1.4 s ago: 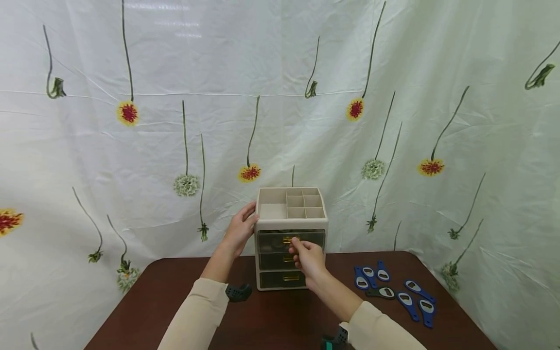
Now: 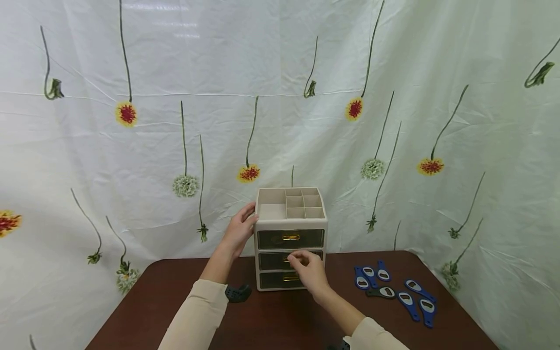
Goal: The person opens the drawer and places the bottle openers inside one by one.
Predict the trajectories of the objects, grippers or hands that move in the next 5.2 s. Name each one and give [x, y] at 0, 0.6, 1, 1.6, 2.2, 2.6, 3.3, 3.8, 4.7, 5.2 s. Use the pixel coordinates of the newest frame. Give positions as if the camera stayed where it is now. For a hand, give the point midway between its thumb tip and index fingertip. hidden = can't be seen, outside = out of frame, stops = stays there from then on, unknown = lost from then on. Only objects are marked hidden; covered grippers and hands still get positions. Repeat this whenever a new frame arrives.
translucent drawer with gold handle: [291, 261] [291, 261] [291, 261] [290, 260] [290, 261] [291, 263] [291, 266] [291, 270] [292, 274] [292, 276]
right hand: [277, 256] [274, 266] [275, 265] [278, 262] [278, 263] [280, 267] [280, 272] [281, 277] [283, 284] [282, 288]

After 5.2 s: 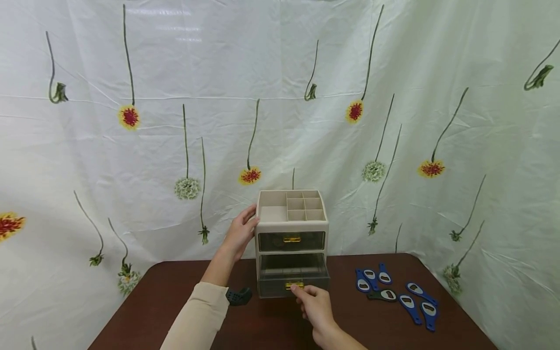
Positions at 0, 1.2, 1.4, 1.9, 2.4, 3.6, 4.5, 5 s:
right hand: [283, 290] [282, 301] [282, 301] [283, 303] [288, 300] [335, 239] [358, 256] [363, 273]

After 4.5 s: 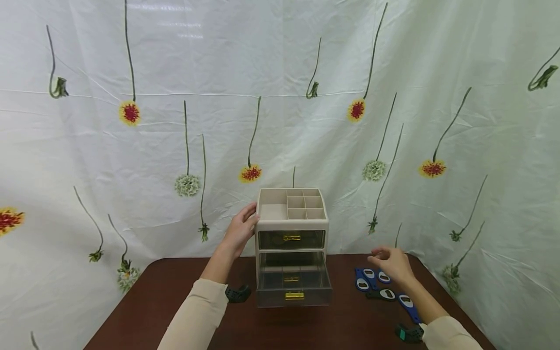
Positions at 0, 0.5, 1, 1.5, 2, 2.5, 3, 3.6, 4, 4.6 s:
black bottle opener: [382, 295] [382, 295] [379, 293] [379, 293] [379, 291] [382, 275] [380, 260] [366, 245] [352, 240] [328, 246]
right hand: [358, 255] [362, 272] [367, 289] [367, 293] [367, 293] [368, 277] [368, 263] [353, 248] [340, 244] [317, 249]

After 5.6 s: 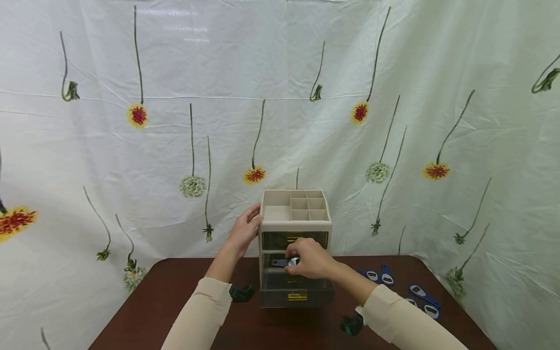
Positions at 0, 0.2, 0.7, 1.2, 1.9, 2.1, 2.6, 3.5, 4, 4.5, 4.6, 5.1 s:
black bottle opener: [286, 262] [281, 262] [290, 277] stops
right hand: [275, 264] [270, 263] [269, 259] [284, 257] [309, 253] [318, 253] [341, 253] [375, 274] [387, 293] [389, 299] [389, 299] [385, 290]

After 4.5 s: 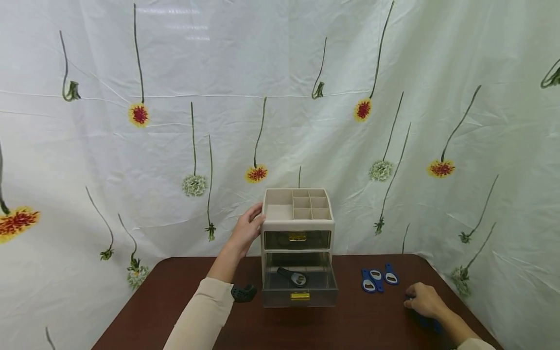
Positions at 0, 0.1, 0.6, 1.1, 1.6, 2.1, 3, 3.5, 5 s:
blue bottle opener: [417, 309] [417, 309] [414, 300] [400, 285] [389, 271] [369, 258] [328, 257] [302, 261] [283, 282]
right hand: [393, 299] [392, 299] [388, 290] [379, 277] [363, 266] [345, 255] [304, 255] [280, 260] [274, 256]

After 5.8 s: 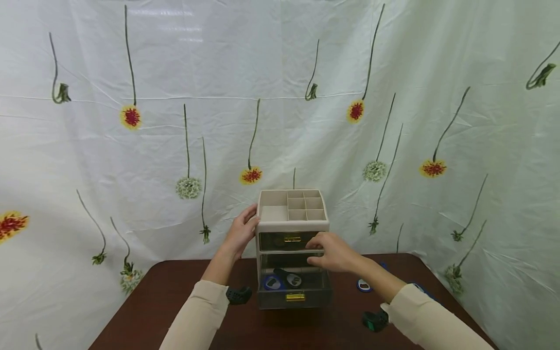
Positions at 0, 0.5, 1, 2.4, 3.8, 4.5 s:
blue bottle opener: [430, 311] [430, 311] [430, 311] [430, 312] [416, 302] [365, 254]
right hand: [296, 254] [317, 251] [349, 256] [407, 305] [393, 294] [346, 252]

